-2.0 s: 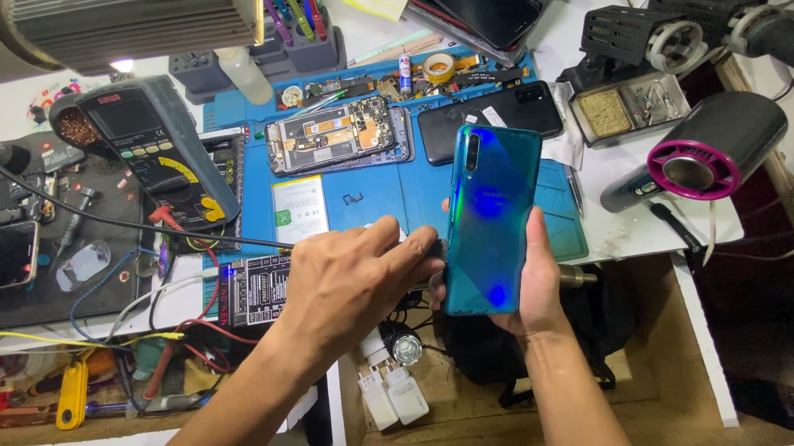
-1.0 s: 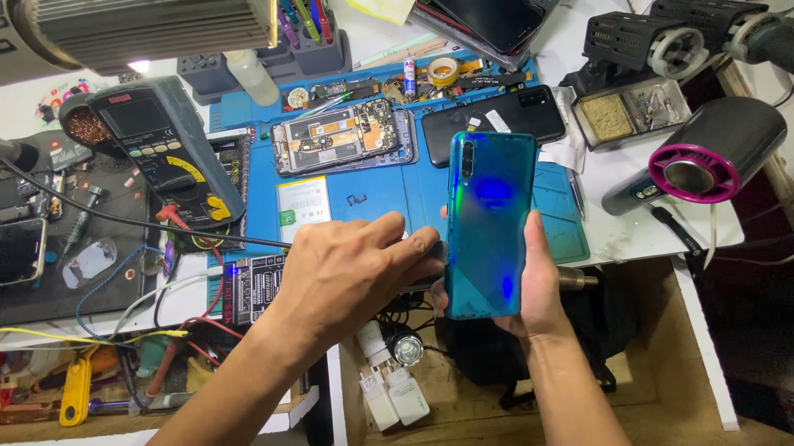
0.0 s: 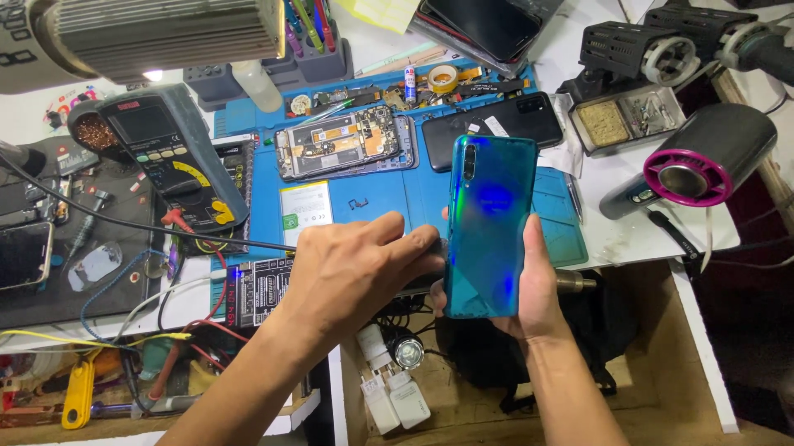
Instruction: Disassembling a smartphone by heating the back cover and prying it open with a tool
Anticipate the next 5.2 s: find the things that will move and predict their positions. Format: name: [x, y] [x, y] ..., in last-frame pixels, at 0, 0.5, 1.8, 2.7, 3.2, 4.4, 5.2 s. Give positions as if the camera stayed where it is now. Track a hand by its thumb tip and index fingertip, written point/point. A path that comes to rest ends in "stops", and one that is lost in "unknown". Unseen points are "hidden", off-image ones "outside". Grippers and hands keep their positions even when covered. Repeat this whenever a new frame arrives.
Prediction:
left hand: [443, 261]/[422, 240] [435, 260]/[444, 215] [442, 253]/[421, 238] [443, 251]/[420, 240] [441, 254]/[412, 245] [441, 251]/[425, 227] [443, 247]/[432, 220]

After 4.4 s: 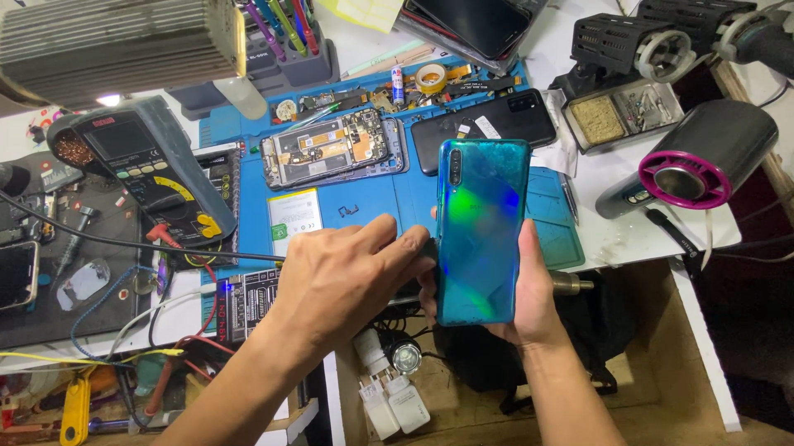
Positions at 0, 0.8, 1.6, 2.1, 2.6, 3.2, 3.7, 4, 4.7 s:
teal smartphone: [481, 232] [482, 231] [483, 233] [481, 232] [483, 230] [478, 235] [475, 235] [487, 229] [564, 270]
thin metal opening tool with red label: [429, 249] [429, 246] [427, 248] [428, 244] [429, 242] [425, 243] [414, 244] [380, 223] [412, 259]
black hot air gun handpiece: [408, 289] [408, 289] [408, 289] [408, 289] [408, 289] [408, 289] [408, 289] [408, 289] [438, 295]
left hand: [430, 264]/[412, 240] [431, 259]/[419, 232] [428, 261]/[410, 238] [428, 255]/[415, 231] [432, 250]/[413, 233] [427, 255]/[412, 235] [429, 264]/[420, 217] [384, 318]/[401, 336] [440, 306]/[426, 279]
right hand: [530, 220]/[436, 213] [531, 220]/[436, 217] [529, 223]/[436, 218] [529, 223]/[436, 218] [530, 221]/[438, 214] [527, 224]/[430, 224] [524, 224]/[431, 217] [536, 222]/[440, 216] [632, 269]/[500, 236]

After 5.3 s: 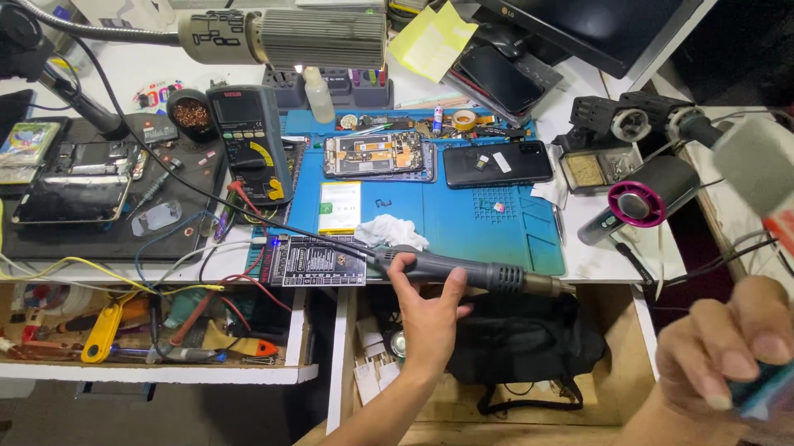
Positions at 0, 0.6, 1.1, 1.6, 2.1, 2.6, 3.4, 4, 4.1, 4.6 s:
teal smartphone: [767, 387] [671, 210] [464, 250] [443, 259] [433, 268] [433, 269] [433, 271] stops
thin metal opening tool with red label: [772, 204] [569, 141] [394, 233] [374, 250] [389, 264] [366, 269] [358, 269] [355, 276] stops
black hot air gun handpiece: [465, 271] [261, 255] [186, 219] [124, 167] [274, 203] [310, 175] [313, 159] [279, 132] [288, 134] [291, 156]
left hand: [460, 271]/[421, 259] [269, 273]/[158, 252] [200, 227]/[166, 193] [72, 140]/[90, 106] [369, 268]/[349, 213] [385, 225]/[373, 189] [382, 225]/[356, 185] [367, 192]/[338, 158] [370, 203]/[358, 179] [375, 227]/[341, 186]
right hand: outside/[786, 368] [722, 253]/[626, 169] [500, 242]/[428, 243] [475, 249]/[411, 255] [470, 256]/[399, 275] [468, 257]/[397, 274] [468, 257]/[396, 277] [469, 260]/[395, 280] [469, 259]/[394, 288] [470, 261]/[396, 293]

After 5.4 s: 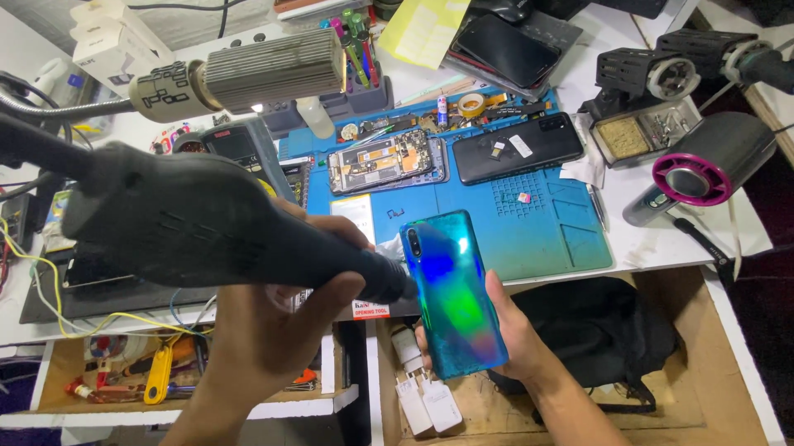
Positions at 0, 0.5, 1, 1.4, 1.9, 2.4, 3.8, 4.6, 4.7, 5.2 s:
teal smartphone: [454, 294] [451, 292] [452, 294] [449, 292] [451, 292] [451, 294] [480, 280] [550, 197] [549, 201] [530, 204]
thin metal opening tool with red label: [370, 308] [378, 306] [373, 303] [373, 305] [373, 302] [372, 305] [393, 282] [469, 156] [477, 163] [451, 187]
black hot air gun handpiece: [230, 233] [266, 236] [253, 238] [259, 237] [259, 233] [227, 215] [172, 282] [462, 255] [459, 249] [453, 229]
left hand: [355, 278]/[310, 232] [376, 283]/[345, 242] [362, 269]/[349, 238] [369, 279]/[350, 246] [369, 273]/[342, 238] [354, 247]/[324, 218] [128, 297]/[91, 250] [492, 244]/[508, 244] [475, 256]/[496, 245] [408, 271]/[401, 232]
right hand: [493, 272]/[418, 313] [488, 271]/[415, 306] [490, 273]/[414, 300] [487, 271]/[413, 307] [488, 272]/[414, 299] [489, 274]/[414, 298] [525, 261]/[440, 290] [602, 213]/[504, 198] [596, 212]/[504, 202] [571, 207]/[491, 211]

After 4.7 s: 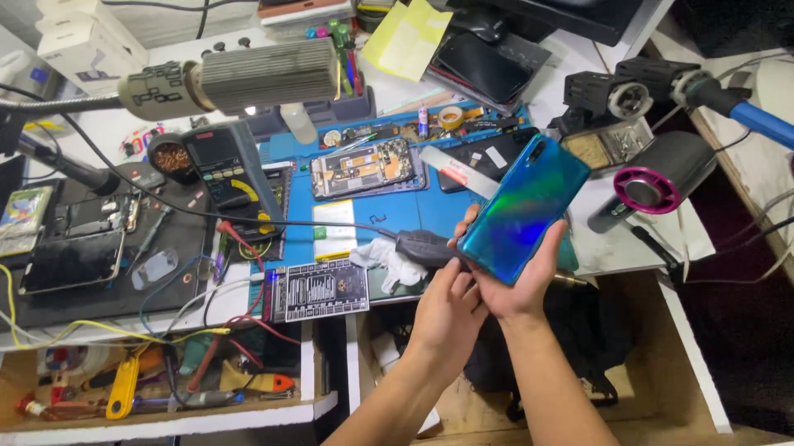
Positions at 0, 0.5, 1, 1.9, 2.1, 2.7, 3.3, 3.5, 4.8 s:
teal smartphone: [525, 208] [507, 210] [500, 229] [493, 229] [491, 229] [491, 232] [491, 226] [492, 225] [486, 228]
thin metal opening tool with red label: [459, 171] [434, 193] [448, 225] [448, 204] [448, 196] [450, 195] [452, 192] [453, 190] [438, 188]
black hot air gun handpiece: [440, 253] [435, 228] stops
left hand: [456, 260]/[475, 249] [393, 273]/[386, 236] [444, 230]/[449, 218] [448, 214]/[440, 187] [443, 201]/[440, 180] [447, 202]/[442, 179] [447, 200]/[441, 184] [450, 200]/[444, 182] [436, 207]/[435, 168]
right hand: [567, 219]/[484, 209] [544, 213]/[471, 217] [536, 222]/[456, 236] [531, 224]/[473, 232] [527, 219]/[454, 250] [527, 218]/[448, 219] [525, 213]/[450, 213] [527, 213]/[451, 217] [520, 214]/[445, 221]

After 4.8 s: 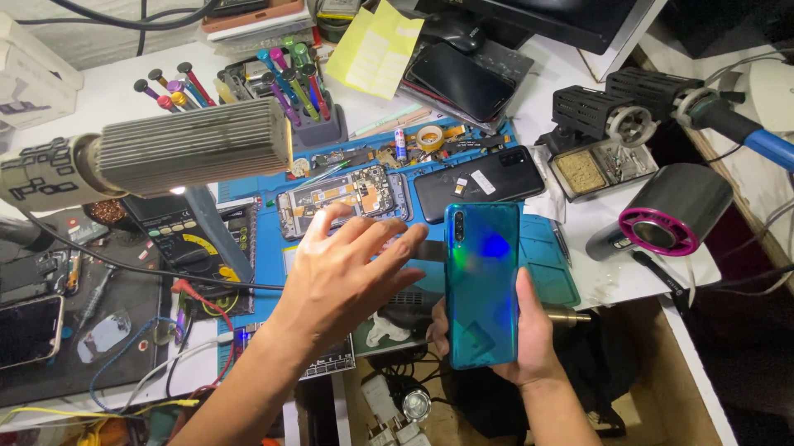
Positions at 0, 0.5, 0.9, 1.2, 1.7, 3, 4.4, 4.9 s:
teal smartphone: [483, 285] [447, 276] [135, 366] [342, 294] [450, 283] [446, 290] stops
thin metal opening tool with red label: [426, 250] [355, 239] [32, 404] [227, 276] [360, 236] [391, 256] [402, 252] [400, 253]
left hand: [425, 270]/[420, 230] outside unknown
right hand: [521, 268]/[435, 277] [477, 265]/[403, 292] [195, 320]/[150, 358] [373, 278]/[303, 324] [493, 270]/[412, 306] [487, 272]/[404, 285] [494, 274]/[409, 279] [493, 275]/[400, 294]

